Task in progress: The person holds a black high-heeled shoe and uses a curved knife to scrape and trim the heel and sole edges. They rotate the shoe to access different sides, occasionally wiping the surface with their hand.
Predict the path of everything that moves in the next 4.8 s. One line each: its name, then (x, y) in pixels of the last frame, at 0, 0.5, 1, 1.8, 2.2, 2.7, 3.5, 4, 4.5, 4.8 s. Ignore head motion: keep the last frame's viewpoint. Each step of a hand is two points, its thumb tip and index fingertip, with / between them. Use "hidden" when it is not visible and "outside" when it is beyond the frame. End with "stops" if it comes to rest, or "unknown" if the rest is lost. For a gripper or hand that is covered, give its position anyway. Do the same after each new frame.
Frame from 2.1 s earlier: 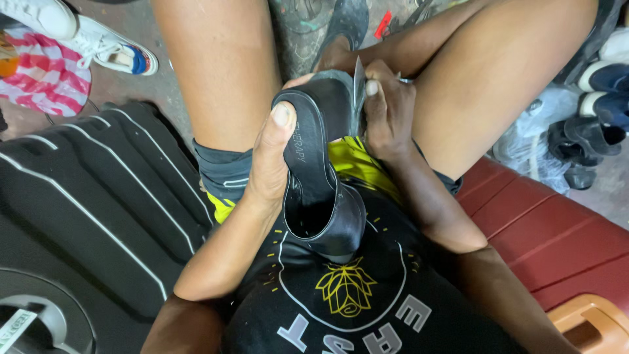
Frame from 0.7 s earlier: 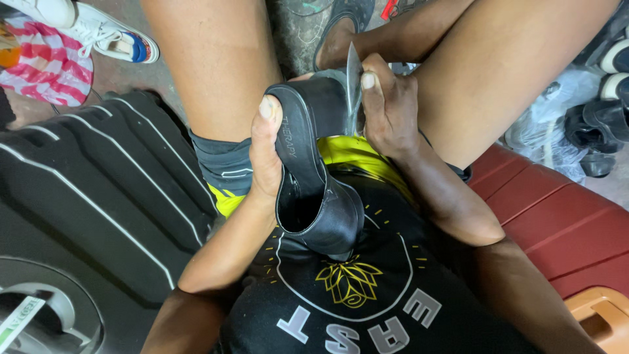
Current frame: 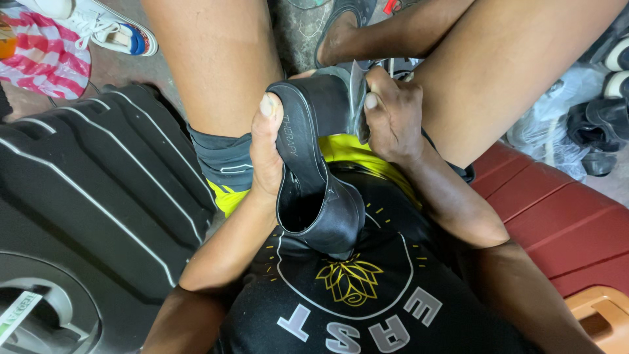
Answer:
black high-heeled mule shoe: (313, 163) (302, 159) (296, 151) (298, 151) (300, 146) (303, 148) (299, 158) (341, 139) (338, 125) (428, 129)
curved knife: (356, 93) (350, 105) (341, 99) (342, 104) (344, 103) (342, 103) (407, 70) (378, 93) (428, 62) (573, 108)
left hand: (264, 95)/(318, 74) (249, 95)/(305, 75) (244, 86)/(299, 77) (239, 87)/(300, 79) (241, 80)/(306, 76) (245, 79)/(304, 73) (235, 83)/(294, 59) (322, 102)/(334, 23) (317, 79)/outside (444, 137)/outside
right hand: (367, 95)/(369, 95) (357, 108)/(364, 105) (354, 99)/(352, 96) (356, 103)/(346, 88) (359, 106)/(344, 87) (342, 106)/(358, 110) (431, 48)/(393, 81) (391, 46)/(367, 62) (390, 70)/(372, 66) (544, 56)/(573, 43)

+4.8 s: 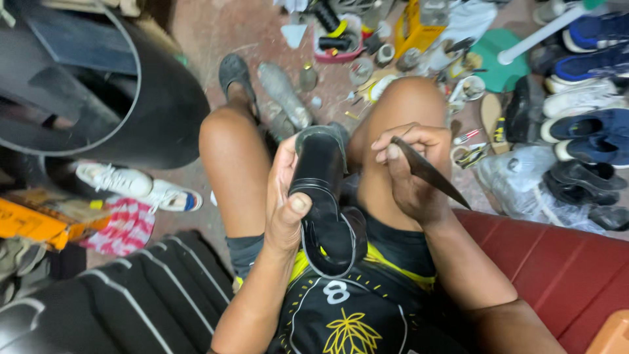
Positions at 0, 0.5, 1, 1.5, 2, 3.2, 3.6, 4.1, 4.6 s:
black high-heeled mule shoe: (322, 200) (331, 192) (353, 178) (361, 181) (376, 170) (374, 177) (363, 178) (366, 176) (369, 178)
curved knife: (425, 169) (402, 177) (396, 177) (398, 177) (401, 177) (397, 158) (395, 175) stops
left hand: (305, 200)/(315, 134) (291, 128)/(359, 128) (330, 137)/(362, 129) (339, 124)/(373, 131) (366, 127)/(380, 129) (374, 146)/(375, 137) (349, 138)/(369, 132) (355, 136)/(370, 135) (365, 150)/(372, 140)
right hand: (392, 149)/(405, 139) (389, 149)/(400, 138) (381, 153)/(387, 134) (381, 151)/(394, 134) (380, 148)/(391, 129) (375, 144)/(380, 128) stops

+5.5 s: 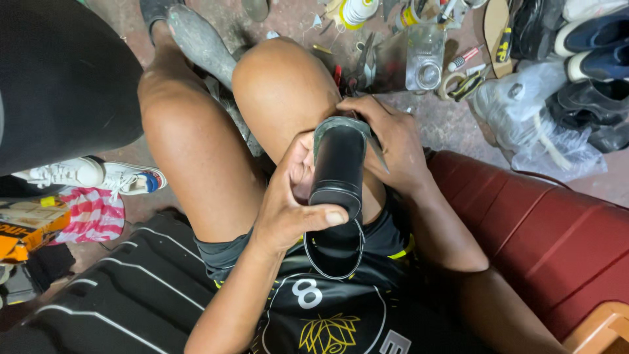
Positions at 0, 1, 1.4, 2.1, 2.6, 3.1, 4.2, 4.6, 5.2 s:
black high-heeled mule shoe: (336, 195) (328, 199) (325, 193) (323, 194) (326, 195) (314, 196) (314, 203) (310, 188) (282, 191)
curved knife: (375, 148) (373, 153) (378, 166) (377, 162) (372, 144) (384, 165) (373, 161) (371, 152) (364, 152)
left hand: (343, 213)/(336, 134) (323, 182)/(340, 142) (318, 175)/(332, 134) (333, 199)/(337, 136) (337, 206)/(337, 143) (310, 184)/(335, 136) (326, 227)/(338, 151) (344, 252)/(267, 177) (265, 205)/(336, 155)
right hand: (343, 136)/(343, 104) (350, 126)/(354, 101) (357, 129)/(350, 110) (356, 129)/(348, 114) (355, 140)/(349, 115) (355, 137)/(350, 119) (353, 150)/(350, 130) (355, 142)/(350, 123) (337, 143)/(334, 124)

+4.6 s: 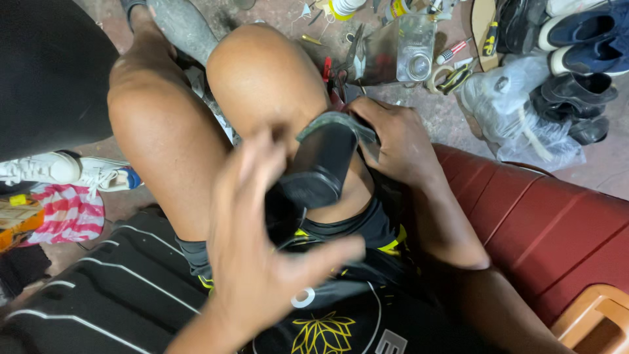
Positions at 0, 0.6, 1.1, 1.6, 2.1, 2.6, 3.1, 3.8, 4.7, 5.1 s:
black high-heeled mule shoe: (307, 181) (280, 183) (276, 171) (280, 158) (284, 164) (287, 172) (281, 167) (282, 172) (275, 161) (273, 156)
curved knife: (370, 146) (363, 146) (373, 131) (367, 149) (369, 152) (364, 141) (366, 137) (367, 156) (369, 138) (371, 162)
left hand: (345, 247)/(270, 166) (264, 196)/(335, 147) (293, 163)/(339, 133) (294, 152)/(325, 120) (297, 165)/(334, 133) (303, 177)/(339, 143) (296, 166)/(330, 131) (300, 175)/(333, 145) (313, 169)/(340, 134) (309, 161)/(337, 132)
right hand: (353, 136)/(350, 115) (335, 135)/(333, 116) (338, 129)/(340, 102) (344, 123)/(349, 97) (338, 132)/(342, 105) (337, 127)/(343, 100) (340, 130)/(342, 96) (344, 127)/(341, 105) (339, 131)/(345, 104) (342, 136)/(349, 115)

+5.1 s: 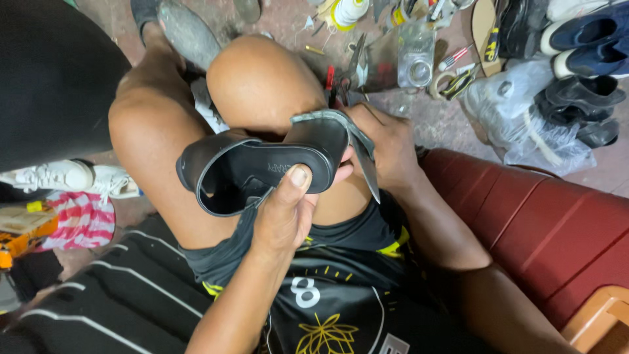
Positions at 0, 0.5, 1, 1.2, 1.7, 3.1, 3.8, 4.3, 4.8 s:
black high-heeled mule shoe: (267, 165) (267, 173) (253, 173) (259, 168) (261, 170) (259, 160) (254, 155) (252, 157) (245, 148)
curved knife: (366, 167) (365, 160) (368, 163) (365, 159) (369, 178) (369, 159) (370, 180) (365, 169) (374, 176)
left hand: (302, 169)/(330, 138) (303, 185)/(331, 142) (312, 201)/(320, 165) (302, 195)/(325, 153) (308, 185)/(331, 143) (298, 193)/(320, 156) (296, 185)/(321, 149) (295, 192)/(320, 144) (286, 183)/(311, 142)
right hand: (336, 143)/(341, 121) (331, 140)/(335, 117) (352, 141)/(341, 123) (334, 148)/(342, 125) (347, 145)/(349, 134) (340, 140)/(348, 121) (348, 151)/(341, 131) (336, 146)/(337, 123) (350, 149)/(347, 148)

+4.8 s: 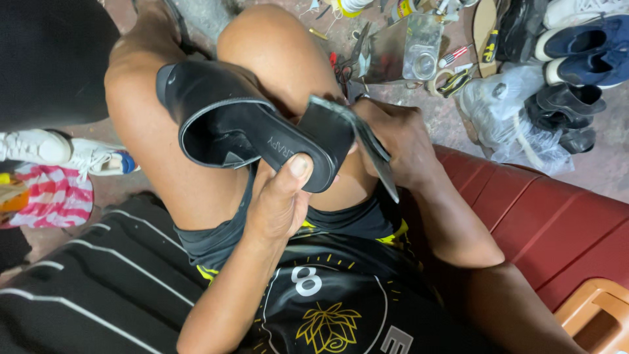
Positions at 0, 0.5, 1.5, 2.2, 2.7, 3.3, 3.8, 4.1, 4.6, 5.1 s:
black high-heeled mule shoe: (255, 126) (258, 135) (254, 127) (252, 135) (255, 138) (255, 140) (255, 139) (253, 139) (259, 134) (252, 133)
curved knife: (380, 167) (377, 179) (355, 143) (359, 166) (358, 145) (360, 158) (350, 149) (356, 161) (350, 149) (353, 161)
left hand: (299, 165)/(321, 127) (296, 184)/(318, 131) (276, 167)/(302, 143) (279, 181)/(302, 131) (283, 187)/(306, 136) (285, 194)/(310, 135) (284, 191)/(309, 137) (283, 192)/(308, 134) (296, 189)/(313, 134) (280, 194)/(305, 133)
right hand: (358, 138)/(356, 136) (358, 151)/(339, 113) (347, 137)/(344, 113) (340, 147)/(343, 129) (352, 142)/(343, 108) (351, 147)/(359, 131) (339, 137)/(338, 122) (339, 144)/(330, 130) (336, 131)/(340, 117) (338, 141)/(327, 125)

